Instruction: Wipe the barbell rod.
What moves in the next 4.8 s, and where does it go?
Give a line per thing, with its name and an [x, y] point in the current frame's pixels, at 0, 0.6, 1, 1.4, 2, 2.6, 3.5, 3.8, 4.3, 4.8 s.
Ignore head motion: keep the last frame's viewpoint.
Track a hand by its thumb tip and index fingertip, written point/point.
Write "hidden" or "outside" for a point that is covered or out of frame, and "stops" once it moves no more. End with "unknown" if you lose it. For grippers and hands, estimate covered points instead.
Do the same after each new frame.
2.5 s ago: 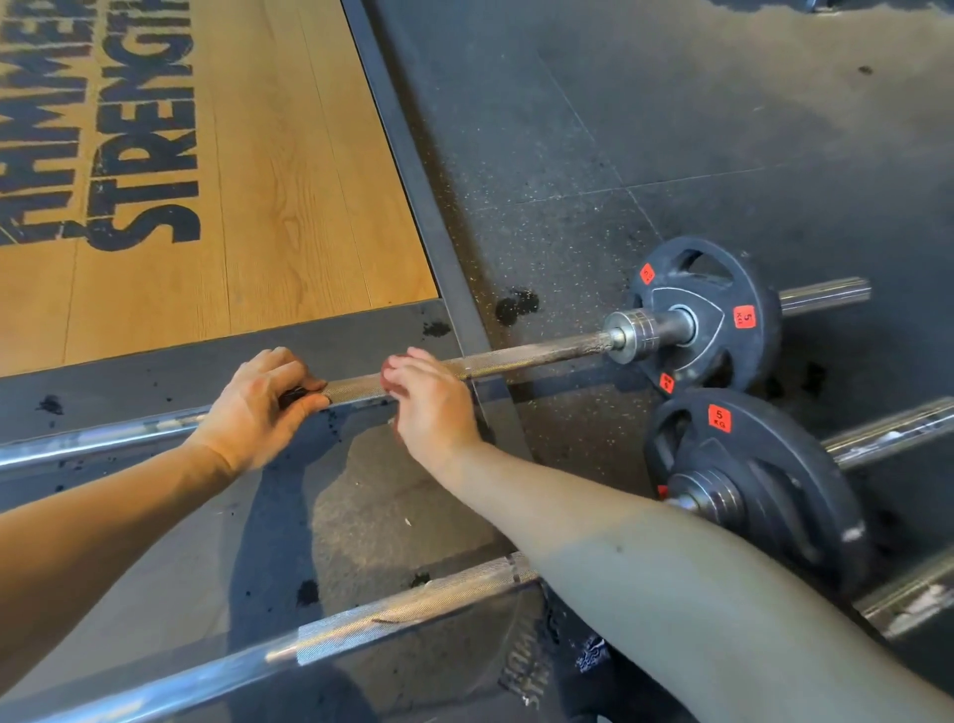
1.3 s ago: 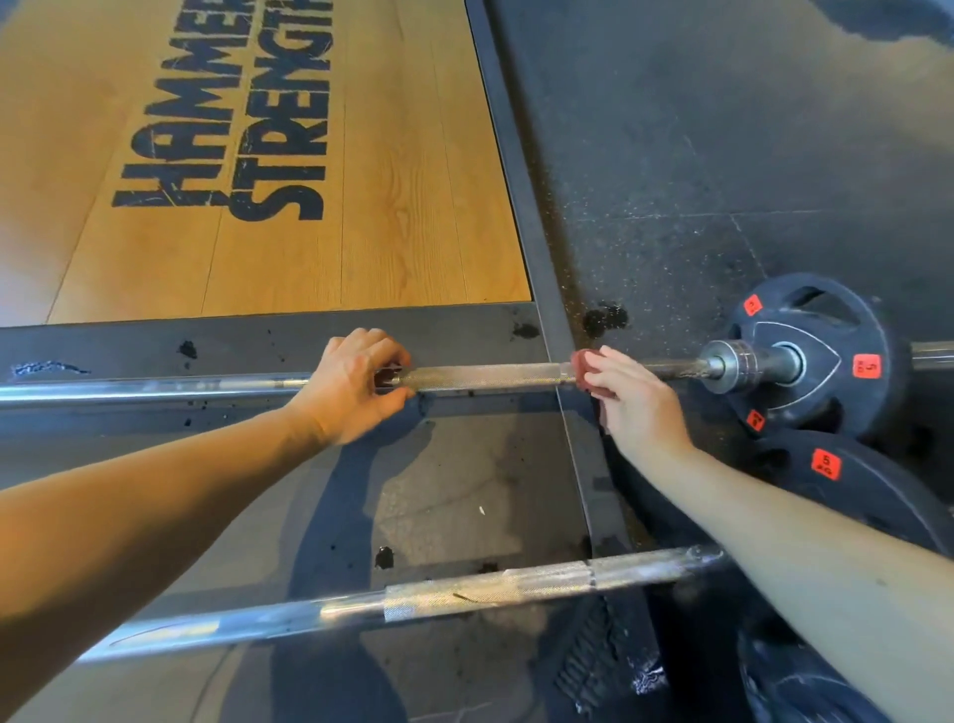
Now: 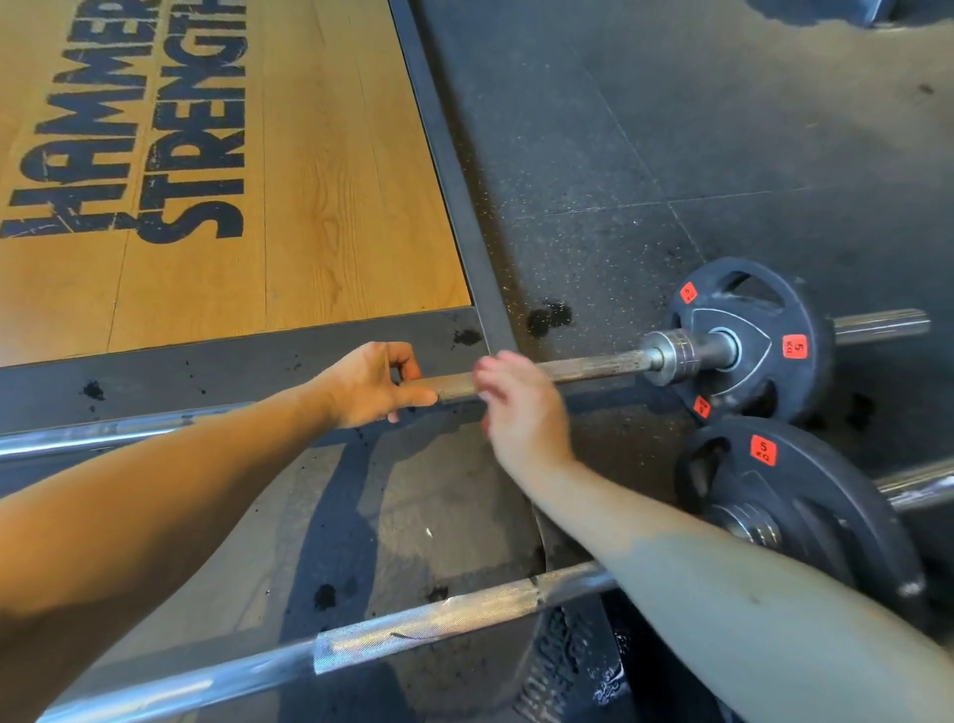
reddish-brown cloth: [487, 388] [489, 389] [522, 382] [433, 425] [408, 414] [403, 413] [593, 392] [579, 383] [596, 382] [619, 377]
steel barbell with black plates: [149, 431] [179, 424] [120, 430] [88, 436] [80, 438] [126, 432] [155, 427] [157, 426] [146, 429] [147, 425]
left hand: [438, 399]/[413, 390] [423, 401]/[414, 386] [342, 414]/[346, 395] [275, 421]/[277, 407] [286, 410]/[294, 399] [342, 399]/[345, 386] [462, 395]/[436, 383] [464, 393]/[439, 386] [394, 403]/[395, 389] [353, 408]/[365, 396]
right hand: [498, 399]/[484, 381] [509, 404]/[491, 385] [507, 388]/[494, 381] [431, 386]/[410, 385] [424, 392]/[406, 389] [437, 426]/[412, 409] [600, 388]/[590, 364] [571, 382]/[562, 362] [614, 389]/[594, 371] [623, 387]/[607, 368]

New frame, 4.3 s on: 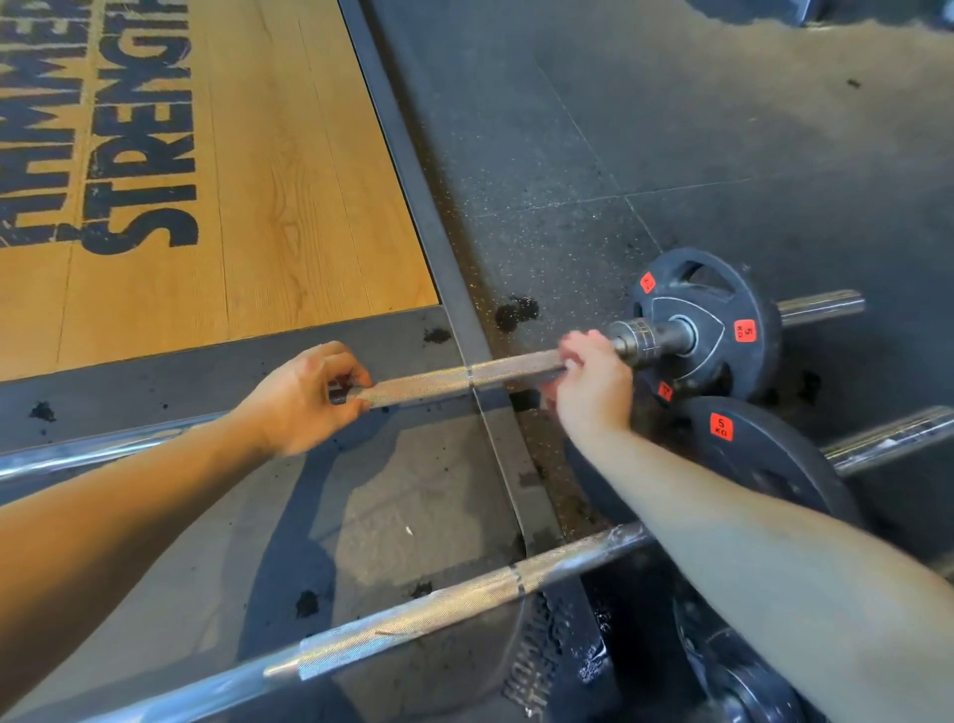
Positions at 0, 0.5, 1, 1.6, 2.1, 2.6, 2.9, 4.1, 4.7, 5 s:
reddish-brown cloth: [563, 373] [585, 366] [502, 396] [243, 454] [53, 473] hidden hidden hidden outside outside
steel barbell with black plates: [104, 449] [102, 445] [79, 450] [36, 461] outside stops
left hand: [366, 405]/[365, 391] [324, 413]/[335, 400] [301, 418]/[300, 405] [154, 433]/[162, 413] outside/[12, 375] unknown
right hand: [580, 379]/[561, 362] [589, 375]/[573, 359] [508, 393]/[493, 370] [258, 419]/[225, 397] [30, 429]/[43, 351] unknown

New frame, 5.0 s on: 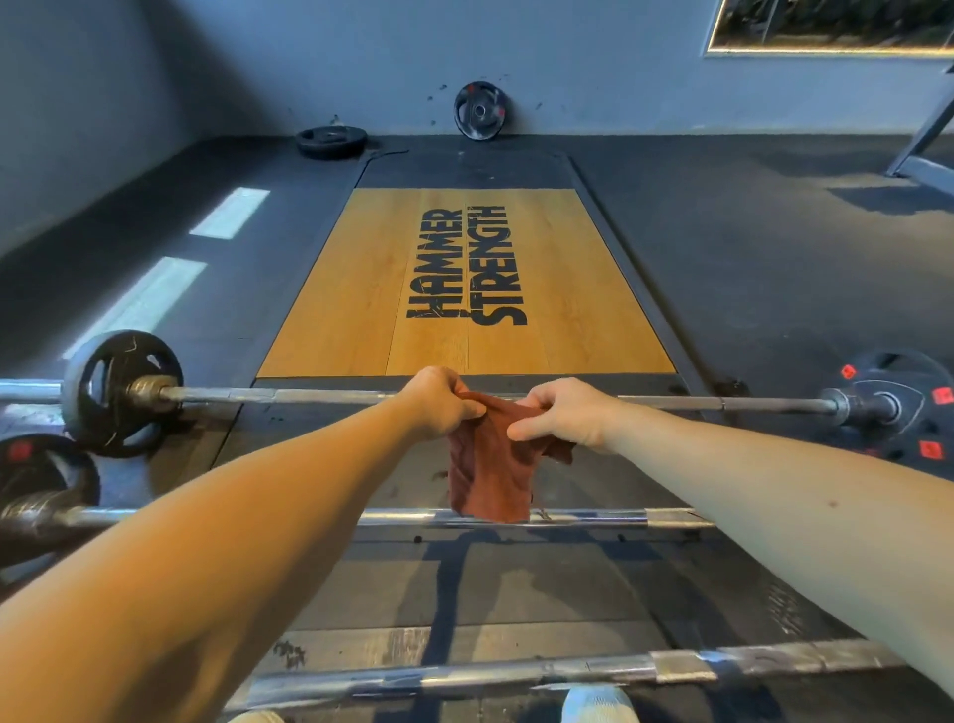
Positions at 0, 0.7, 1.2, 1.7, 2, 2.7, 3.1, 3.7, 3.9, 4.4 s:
reddish-brown cloth: [496, 455] [547, 445] [591, 399] [528, 415] [529, 422] [497, 399] [569, 422] [573, 417] [585, 399] [593, 422]
left hand: [482, 406]/[469, 405] [497, 407]/[489, 397] [467, 394]/[462, 395] [460, 405]/[465, 392] [451, 416]/[461, 399] [440, 396]/[442, 395] [438, 401]/[441, 398] [441, 403]/[441, 398] stops
right hand: [499, 436]/[521, 429] [554, 410]/[547, 412] [561, 395]/[568, 393] [536, 408]/[531, 387] [532, 406]/[529, 385] [497, 405]/[496, 389] [579, 411]/[573, 395] [593, 402]/[583, 395] [581, 402]/[572, 399] [595, 414]/[586, 409]

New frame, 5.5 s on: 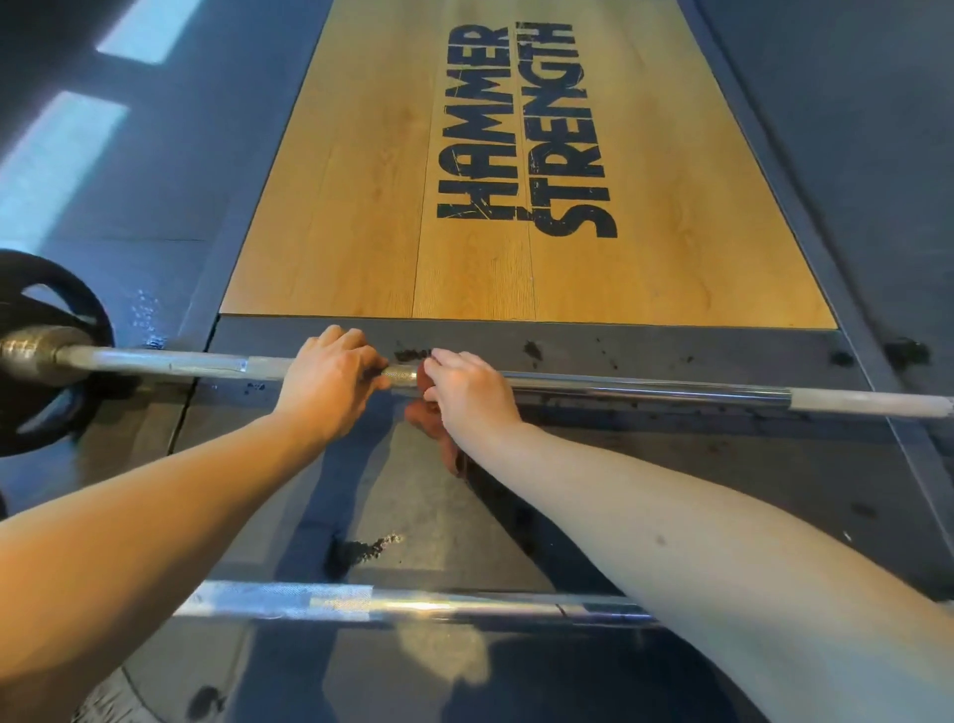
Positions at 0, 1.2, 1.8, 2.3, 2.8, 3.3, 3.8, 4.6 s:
reddish-brown cloth: [432, 410] [559, 392] [496, 383] [643, 423] [596, 421] [637, 393] [573, 431] [615, 459]
steel barbell with black plates: [574, 385] [573, 386] [578, 387] [590, 387] [594, 388] [594, 385] [604, 391] [604, 391]
left hand: [384, 378]/[380, 365] [386, 374]/[380, 362] [384, 374]/[381, 365] [381, 386]/[377, 370] [433, 389]/[428, 366] [439, 394]/[428, 360] [563, 386]/[563, 435] [620, 464]/[607, 461]
right hand: [446, 397]/[441, 372] [547, 390]/[544, 383] [480, 372]/[473, 373] [648, 410]/[640, 380] [632, 418]/[621, 383] [650, 421]/[642, 378] [585, 443]/[603, 360] [604, 485]/[608, 427]

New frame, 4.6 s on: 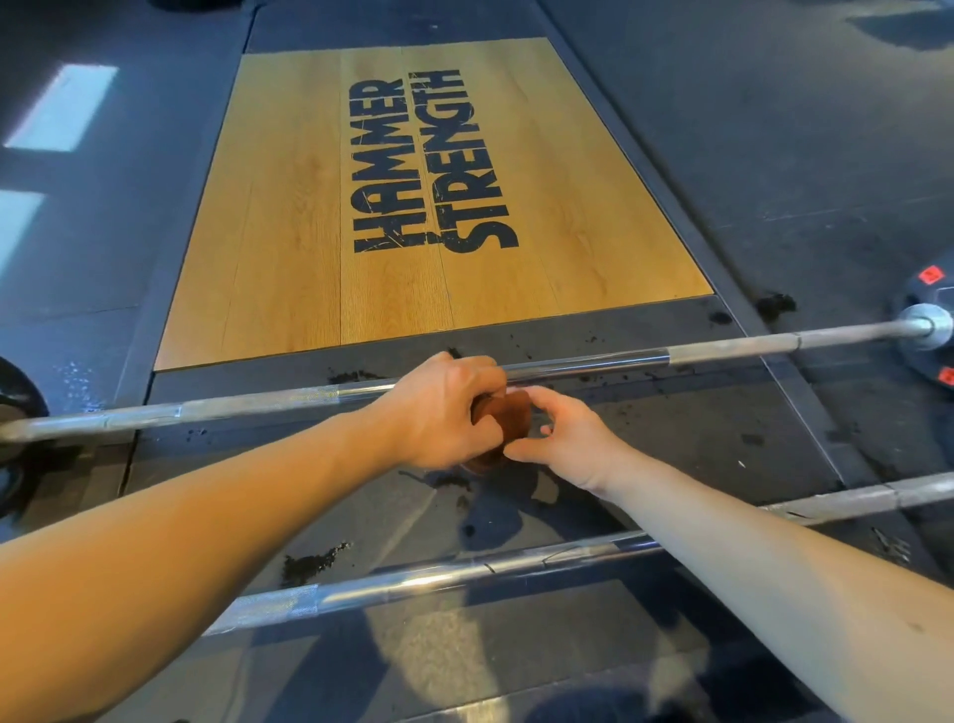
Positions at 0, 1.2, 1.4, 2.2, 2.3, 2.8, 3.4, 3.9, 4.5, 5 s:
reddish-brown cloth: [502, 420] [525, 444] [530, 452] [608, 367] [613, 368] [433, 379] [366, 385] [473, 375] [373, 387] [535, 370]
left hand: [496, 419]/[484, 419] [506, 435]/[506, 417] [497, 425]/[504, 420] [418, 383]/[404, 357] [390, 391]/[370, 364] [341, 407]/[328, 387] [331, 402]/[317, 391] [337, 394]/[328, 389] [336, 394]/[320, 391] [334, 405]/[319, 392]
right hand: [505, 448]/[503, 399] [554, 440]/[535, 417] [565, 443]/[539, 425] [607, 386]/[612, 336] [584, 386]/[599, 338] [459, 398]/[453, 358] [400, 397]/[388, 357] [483, 391]/[480, 357] [379, 403]/[380, 377] [538, 391]/[544, 357]

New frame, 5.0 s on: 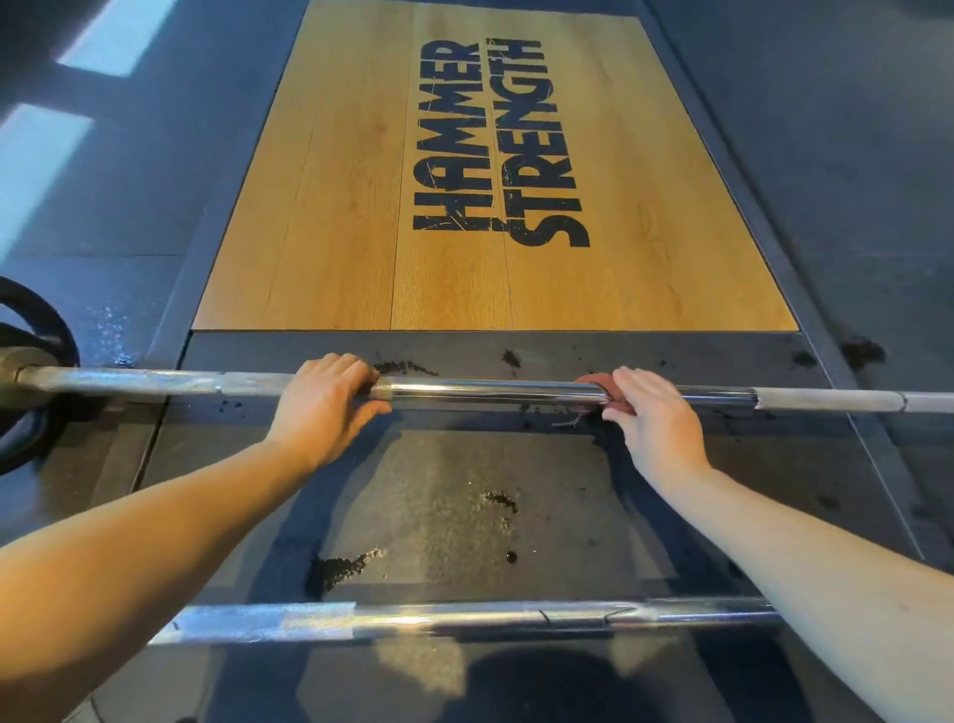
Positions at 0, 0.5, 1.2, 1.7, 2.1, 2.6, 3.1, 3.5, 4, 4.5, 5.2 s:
reddish-brown cloth: [605, 392] [478, 391] [548, 396] [505, 393] [668, 400] [487, 393] [474, 404] [613, 401] [565, 399] [694, 404] [404, 400]
left hand: [385, 401]/[370, 384] [388, 396]/[373, 391] [397, 384]/[379, 373] [393, 386]/[375, 373] [388, 387]/[374, 374] [390, 393]/[379, 381] [396, 384]/[386, 384] [445, 396]/[439, 379] [470, 394]/[463, 384] [383, 406]/[378, 380] [365, 404]/[345, 388]
right hand: [606, 417]/[617, 379] [489, 405]/[485, 358] [548, 407]/[544, 375] [539, 415]/[514, 378] [680, 431]/[666, 392] [505, 397]/[488, 376] [491, 405]/[485, 377] [647, 406]/[642, 383] [595, 407]/[582, 393] [704, 424]/[707, 388] [410, 414]/[405, 374]

